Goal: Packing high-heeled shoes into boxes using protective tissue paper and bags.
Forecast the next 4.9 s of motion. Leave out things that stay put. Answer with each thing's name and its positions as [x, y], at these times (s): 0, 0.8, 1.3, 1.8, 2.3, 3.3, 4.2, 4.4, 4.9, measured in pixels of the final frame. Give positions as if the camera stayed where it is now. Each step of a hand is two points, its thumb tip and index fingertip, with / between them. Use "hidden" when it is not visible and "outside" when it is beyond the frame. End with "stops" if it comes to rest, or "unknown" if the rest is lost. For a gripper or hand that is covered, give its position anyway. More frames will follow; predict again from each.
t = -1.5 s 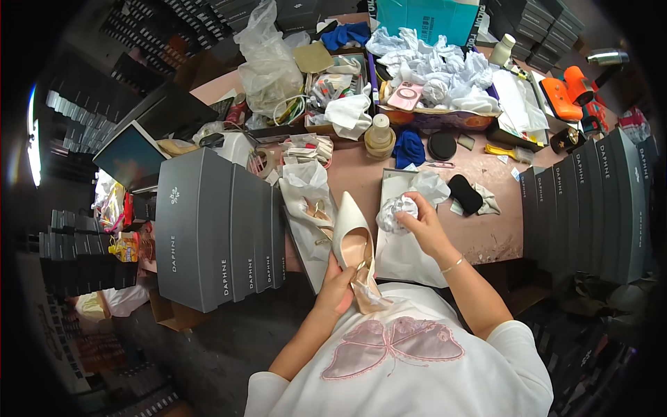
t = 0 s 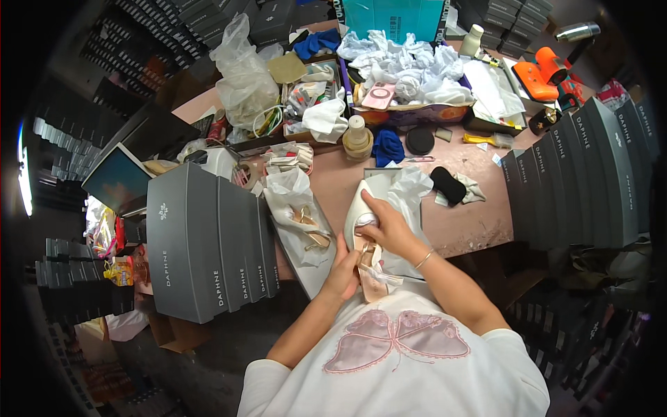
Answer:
white slingback high-heeled shoe: [364, 238] [347, 229] [363, 241] [380, 248] [373, 254] [403, 229] [389, 245] [393, 236] [392, 239]
white slingback high-heeled shoe: [310, 226] [310, 226] [310, 226] [310, 226] [310, 226] [348, 244] [347, 253] [339, 255] [362, 262]
left hand: [364, 250]/[359, 225] [344, 224]/[381, 218] [336, 226]/[341, 207] [379, 258]/[373, 220] [369, 252]/[366, 225] [328, 242]/[333, 231] [333, 234]/[351, 226] [325, 232]/[345, 227] [353, 234]/[369, 229]
right hand: [364, 230]/[368, 190] [374, 293]/[371, 279] [404, 254]/[395, 269] [430, 211]/[420, 224] [407, 231]/[387, 229] [399, 226]/[394, 202] [385, 236]/[380, 226] [388, 227]/[389, 213] [378, 233]/[375, 190]

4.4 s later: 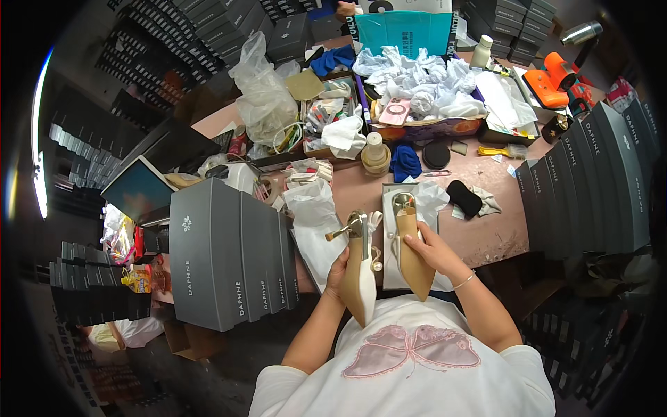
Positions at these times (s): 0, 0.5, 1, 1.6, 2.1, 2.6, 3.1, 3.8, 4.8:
white slingback high-heeled shoe: [357, 269] [382, 275] [402, 246] [423, 255] [386, 262] [352, 264] [378, 256] [366, 254] [380, 257]
off-white wiping cloth: [486, 202] [486, 202] [486, 202] [492, 194] [444, 206] [408, 224] [407, 218] [416, 217] [391, 234]
left hand: [345, 246]/[364, 242] [371, 249]/[387, 243] [373, 208]/[388, 210] [396, 221]/[410, 221] [356, 225]/[380, 221] [329, 228]/[358, 225] [358, 217]/[374, 216] [340, 215]/[366, 214] [349, 217]/[373, 219]
right hand: [405, 241]/[406, 227] [395, 247]/[393, 206] [497, 199]/[496, 199] [500, 188]/[499, 191] [444, 189]/[440, 178] [420, 192]/[411, 194] [417, 188]/[410, 186] [421, 202]/[414, 211] [416, 234]/[414, 219]

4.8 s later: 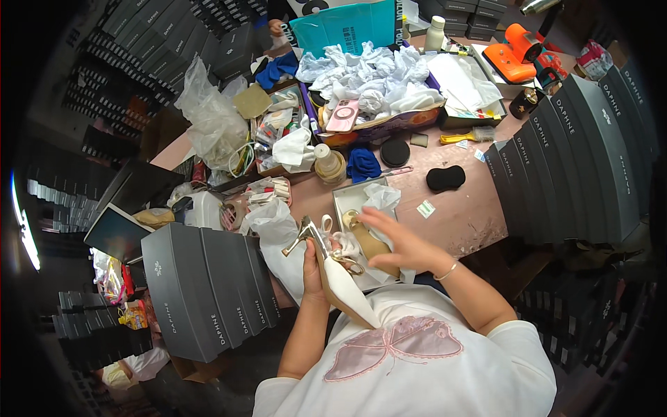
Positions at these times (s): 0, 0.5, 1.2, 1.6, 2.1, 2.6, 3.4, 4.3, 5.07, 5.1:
white slingback high-heeled shoe: [338, 276] [342, 278] [338, 276] [336, 276] [338, 283] [346, 282] [341, 282] [337, 274] [351, 278] [353, 278]
off-white wiping cloth: [348, 250] [367, 239] [355, 257] [382, 257] [339, 258] [334, 251] [329, 227] [340, 253] [367, 241] [369, 241]
left hand: [303, 239]/[328, 237] [307, 240]/[333, 235] [303, 239]/[332, 234] [301, 247]/[326, 244] [303, 260]/[324, 255] [314, 257]/[335, 254] [313, 254]/[341, 255] [349, 273]/[329, 248] [355, 280]/[346, 245] [353, 281]/[347, 247]
right hand: [373, 247]/[369, 231] [380, 232]/[364, 230] [355, 247]/[348, 238] [373, 235]/[370, 239] [336, 269]/[333, 255] [335, 255]/[329, 248] [320, 219]/[319, 212] [343, 254]/[336, 248] [350, 219]/[348, 217] [353, 219]/[351, 216]

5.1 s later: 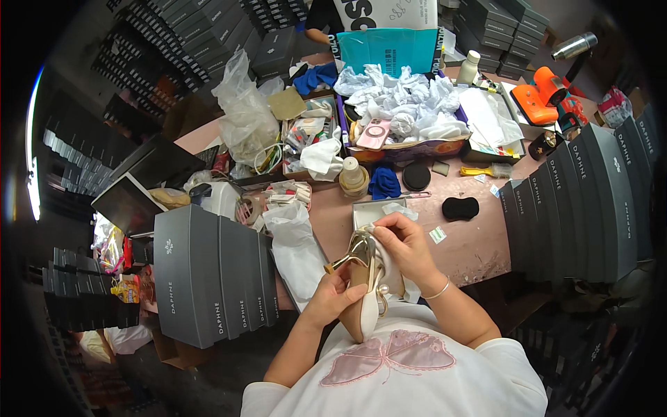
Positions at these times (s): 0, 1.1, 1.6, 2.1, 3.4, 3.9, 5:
white slingback high-heeled shoe: [364, 251] [364, 251] [364, 251] [364, 251] [364, 251] [385, 250] [316, 274]
white slingback high-heeled shoe: [363, 289] [361, 305] [364, 307] [360, 307] [311, 260] stops
off-white wiping cloth: [386, 255] [364, 256] [388, 236] [357, 269] [411, 285] [406, 279] [355, 264]
left hand: [365, 290]/[363, 258] [369, 294]/[365, 275] [359, 274]/[375, 272] [359, 280]/[369, 279] [368, 266]/[359, 253] [380, 255]/[372, 252] [337, 257]/[355, 251]
right hand: [375, 231]/[373, 229] [372, 243]/[369, 241] [401, 218]/[399, 216] [374, 274]/[368, 270] [405, 268]/[403, 269] [402, 258]/[400, 258] [355, 256]/[352, 249]

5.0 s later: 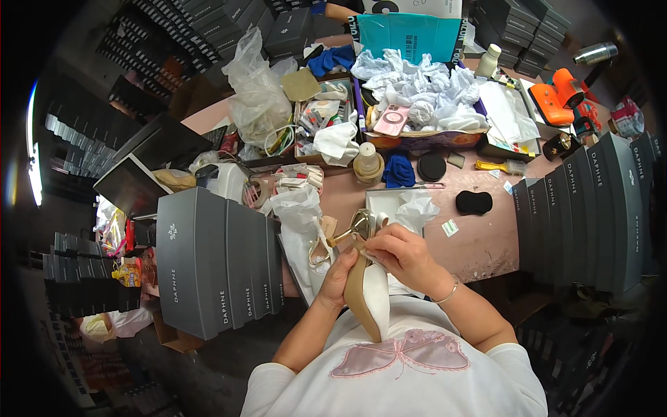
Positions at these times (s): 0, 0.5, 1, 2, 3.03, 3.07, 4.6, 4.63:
white slingback high-heeled shoe: [366, 284] [362, 285] [354, 246] [394, 262] [408, 263] [408, 263] [528, 258] [530, 271]
off-white wiping cloth: [373, 255] [410, 221] [399, 298] [400, 247] [457, 214] [455, 213] stops
white translucent shoe bag: [415, 214] [415, 214] [415, 214] [415, 214] [415, 214] [415, 214] [420, 187] [418, 190]
left hand: [352, 247]/[371, 241] [362, 272]/[381, 238] [368, 276]/[354, 233] [381, 294]/[371, 250] [385, 292]/[379, 256] [383, 291]/[377, 256] [408, 188]/[390, 189] [401, 190]/[388, 189]
right hand: [374, 247]/[372, 240] [417, 200]/[413, 199] [402, 318]/[397, 314] [399, 248]/[402, 246] [463, 193]/[464, 193] [461, 192]/[462, 192] [519, 283]/[496, 263] [521, 300]/[496, 277]

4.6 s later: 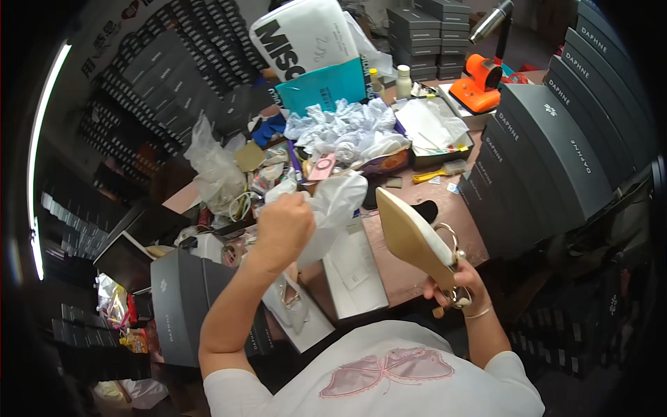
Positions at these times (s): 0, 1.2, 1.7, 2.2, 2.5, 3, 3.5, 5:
white slingback high-heeled shoe: [419, 242] [403, 272] [317, 243] [399, 291] [381, 309] [358, 287] [360, 284] hidden
white slingback high-heeled shoe: [292, 298] [292, 298] [292, 298] [292, 298] [292, 298] [292, 298] [292, 298] [361, 275]
white translucent shoe bag: [329, 214] [399, 263] [310, 248] [393, 297] [383, 312] [359, 287] stops
white translucent shoe bag: [276, 297] [276, 297] [276, 297] [276, 297] [276, 297] [276, 297] [276, 297] [279, 281]
white shoebox divider sheet: [352, 266] [352, 266] [353, 263] [354, 260] [344, 247] [340, 244] [353, 249] [338, 245]
left hand: [311, 216]/[301, 219] [383, 311]/[355, 279] [347, 273]/[337, 263] [365, 267]/[371, 261] [367, 261]/[371, 256] [362, 274]/[368, 271] [349, 262]/[352, 260] [261, 251]/[258, 251]
right hand: [459, 278]/[426, 265] [387, 269]/[371, 258] [386, 276]/[362, 279] [396, 328]/[402, 299] [389, 316]/[386, 305] [370, 296]/[372, 272] [377, 295]/[382, 292] [367, 300]/[356, 276]

